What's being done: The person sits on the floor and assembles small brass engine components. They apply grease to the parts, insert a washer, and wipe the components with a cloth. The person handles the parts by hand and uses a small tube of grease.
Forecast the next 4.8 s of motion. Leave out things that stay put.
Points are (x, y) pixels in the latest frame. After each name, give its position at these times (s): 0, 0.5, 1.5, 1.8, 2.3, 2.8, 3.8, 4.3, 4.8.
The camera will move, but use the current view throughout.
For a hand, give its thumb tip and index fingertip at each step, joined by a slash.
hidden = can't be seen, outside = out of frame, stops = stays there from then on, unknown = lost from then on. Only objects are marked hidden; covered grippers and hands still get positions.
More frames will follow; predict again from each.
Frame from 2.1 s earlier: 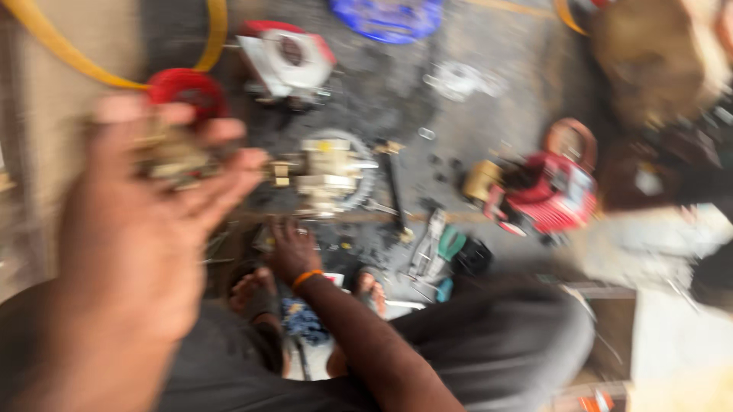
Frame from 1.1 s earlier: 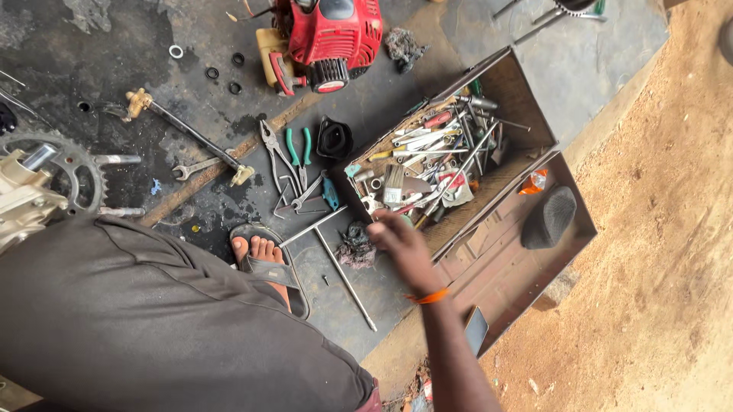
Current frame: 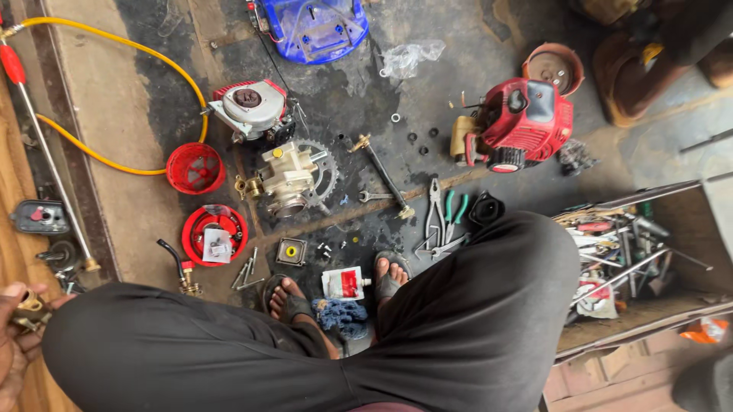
brass valve fitting: (31, 312) (58, 255) (84, 223) (93, 212) (149, 228) (168, 232) (176, 220) (211, 228) (258, 244)
white gasket washer: hidden hidden (356, 274) hidden hidden hidden hidden (334, 246) (276, 228)
left hand: (16, 292)/(47, 292) (71, 242)/(84, 242) unknown
right hand: (442, 229)/(450, 223) (500, 187)/(507, 182) (408, 235)/(406, 227) (363, 269)/(366, 270) (374, 277)/(378, 277) (374, 276)/(382, 271) (371, 276)/(378, 275) (349, 248)/(352, 243) (306, 236)/(301, 236)

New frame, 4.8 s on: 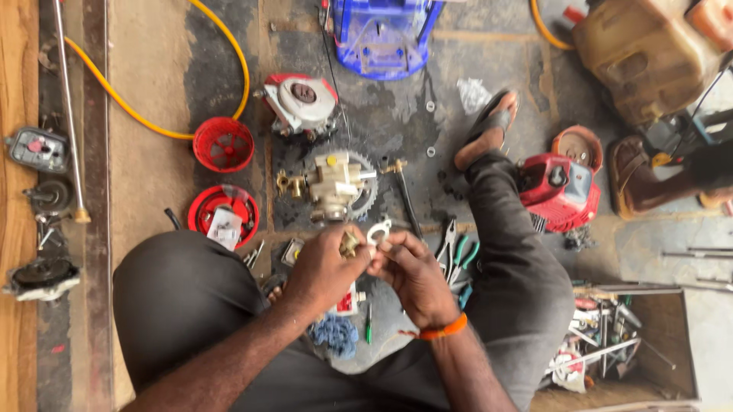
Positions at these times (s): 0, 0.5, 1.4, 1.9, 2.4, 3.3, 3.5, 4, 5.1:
brass valve fitting: (349, 244) (337, 226) (368, 228) (381, 245) (395, 264) (386, 246) (381, 243) stops
white gasket washer: (378, 235) (364, 210) (402, 240) hidden hidden (420, 242) (415, 249) hidden (418, 235)
blue cloth: (334, 334) (334, 335) (414, 207) (434, 243) (436, 237) (414, 268) (411, 271) (408, 264) (428, 258)
left hand: (371, 248)/(360, 246) (357, 228)/(345, 225) (389, 244)/(381, 240) (396, 240)/(394, 238) (430, 269)/(413, 256) (412, 246)/(402, 245) (410, 243)/(396, 245) (407, 250)/(397, 256) (405, 245)/(401, 246)
right hand: (389, 244)/(383, 243) (309, 315)/(299, 309) (436, 218)/(432, 209) (438, 263)/(436, 246) (462, 219)/(428, 220) (433, 226)/(420, 246) (436, 232)/(419, 245) (416, 246)/(401, 237) (414, 255)/(409, 246)

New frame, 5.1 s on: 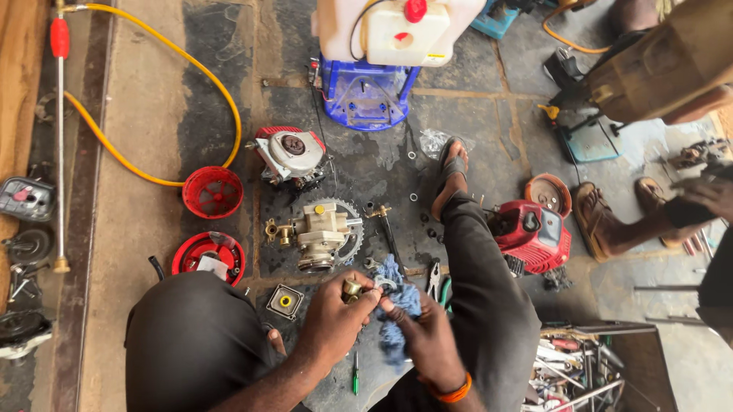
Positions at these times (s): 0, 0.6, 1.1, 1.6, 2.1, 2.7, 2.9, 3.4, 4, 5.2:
brass valve fitting: (352, 290) (357, 297) (362, 310) (315, 270) (339, 288) (349, 297) (353, 298) (354, 286) (352, 290) (337, 302)
white gasket washer: (384, 285) (383, 292) (366, 282) (348, 273) (363, 290) (350, 298) (354, 300) (365, 295) hidden hidden
blue cloth: (396, 307) (394, 294) (396, 324) (329, 367) (323, 384) stops
left hand: (374, 295)/(370, 297) (382, 298)/(377, 311) (379, 301)/(366, 304) (342, 269)/(336, 277) (363, 288)/(352, 298) (333, 263)/(361, 291) (334, 265)/(360, 284) (352, 278)/(363, 275) (371, 291)/(373, 276) (352, 315)/(346, 302)
right hand: (383, 305)/(379, 296) (390, 294)/(382, 294) (389, 320)/(381, 310) (324, 354)/(335, 332) (358, 315)/(368, 277) (346, 327)/(359, 298) (347, 323)/(362, 290) (354, 316)/(372, 286) (367, 311)/(364, 292) (343, 336)/(337, 320)

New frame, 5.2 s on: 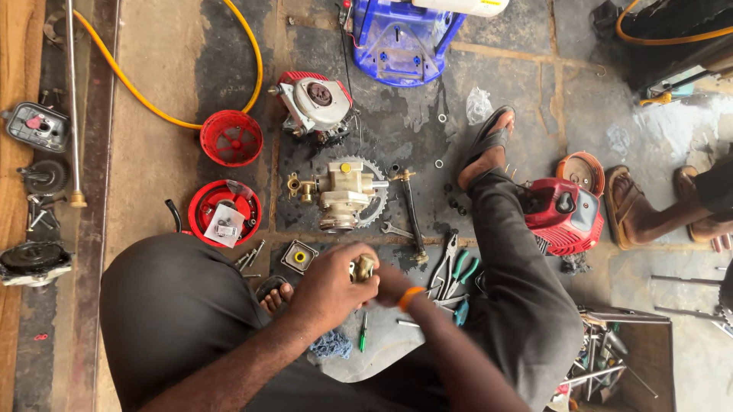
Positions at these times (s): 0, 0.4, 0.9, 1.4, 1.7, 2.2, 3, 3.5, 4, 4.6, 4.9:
brass valve fitting: (362, 269) (363, 270) (352, 258) (334, 242) (352, 242) (355, 254) (382, 261) (381, 265) (387, 270) stops
red and white grease pouch: hidden (391, 285) (388, 276) (373, 254) (394, 241) (420, 253) (431, 257) (434, 259) (428, 262) (428, 268) (426, 269)
small white cap: hidden hidden (414, 262) (384, 292) stops
left hand: (376, 283)/(371, 270) (378, 285)/(370, 271) (370, 270)/(366, 260) (353, 245)/(354, 238) (366, 248)/(365, 243) (375, 262)/(372, 252) (404, 271)/(396, 255) (407, 274)/(400, 258) (409, 277)/(403, 259) stops
right hand: (358, 300)/(352, 283) (395, 275)/(389, 258) (413, 278)/(408, 268) (390, 257)/(383, 245) (379, 279)/(375, 256) (398, 275)/(396, 253) (402, 272)/(402, 255) (404, 274)/(408, 258) (409, 277)/(421, 255) (409, 277)/(416, 263) (406, 278)/(414, 263)

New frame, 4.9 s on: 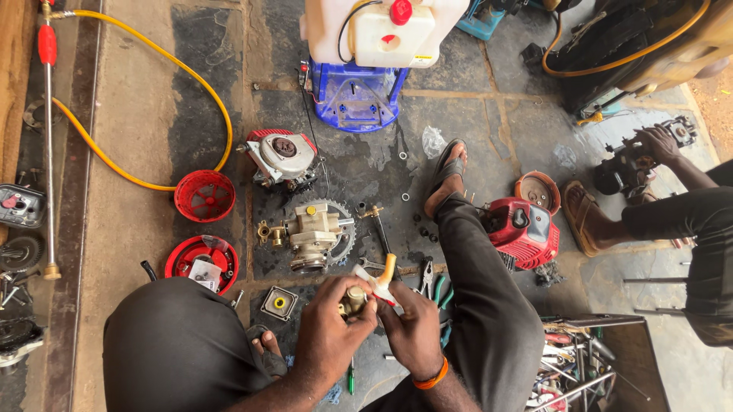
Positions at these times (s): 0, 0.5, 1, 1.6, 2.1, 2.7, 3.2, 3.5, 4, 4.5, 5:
brass valve fitting: (353, 301) (343, 299) (341, 295) (334, 290) (345, 293) (355, 304) (357, 307) (358, 310) (347, 304) (354, 296) (362, 285)
red and white grease pouch: (378, 290) (362, 288) (358, 285) (362, 289) (376, 285) (378, 283) (368, 286) (366, 289) (365, 298) (329, 363) (330, 355)
left hand: (373, 306)/(366, 289) (354, 306)/(347, 290) (352, 301)/(345, 285) (351, 297)/(346, 284) (370, 298)/(363, 291) (375, 307)/(366, 289) (360, 317)/(357, 294) (359, 321)/(360, 294) (357, 317)/(352, 303) (336, 363)/(333, 347) (368, 286)/(371, 256)
right hand: (374, 304)/(381, 288) (398, 303)/(380, 255) (394, 316)/(380, 275) (385, 305)/(391, 258) (370, 294)/(391, 255) (379, 292)/(405, 250) (390, 299)/(398, 260) (385, 303)/(388, 273) (391, 298)/(398, 275) (413, 283)/(407, 261) (434, 312)/(415, 268)

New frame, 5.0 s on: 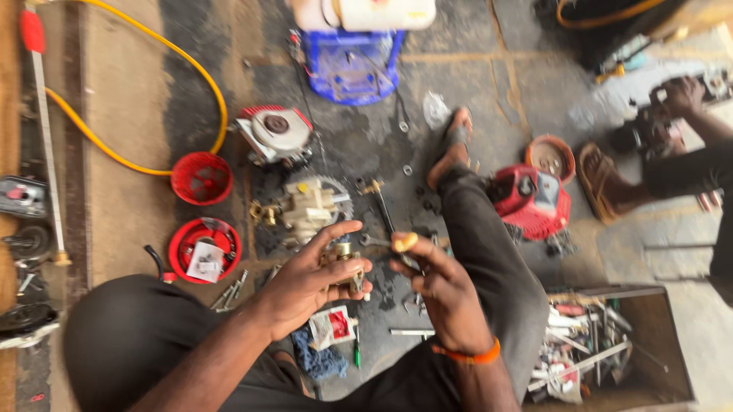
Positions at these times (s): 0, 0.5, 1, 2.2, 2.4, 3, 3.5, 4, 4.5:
brass valve fitting: (347, 264) (326, 270) (330, 275) (331, 279) (332, 277) (336, 294) (346, 303) (338, 287) (338, 278)
left hand: (351, 265)/(357, 234) (328, 263)/(331, 225) (348, 281)/(341, 230) (335, 277)/(340, 233) (336, 274)/(341, 233) (349, 304)/(354, 252) (360, 313)/(364, 258) (339, 281)/(355, 245) (339, 270)/(344, 243)
right hand: (422, 289)/(401, 244) (364, 319)/(351, 272) (374, 333)/(345, 281) (373, 342)/(366, 279) (358, 349)/(351, 285) (380, 372)/(345, 309) (384, 392)/(350, 315) (387, 341)/(391, 282) (366, 326)/(355, 275)

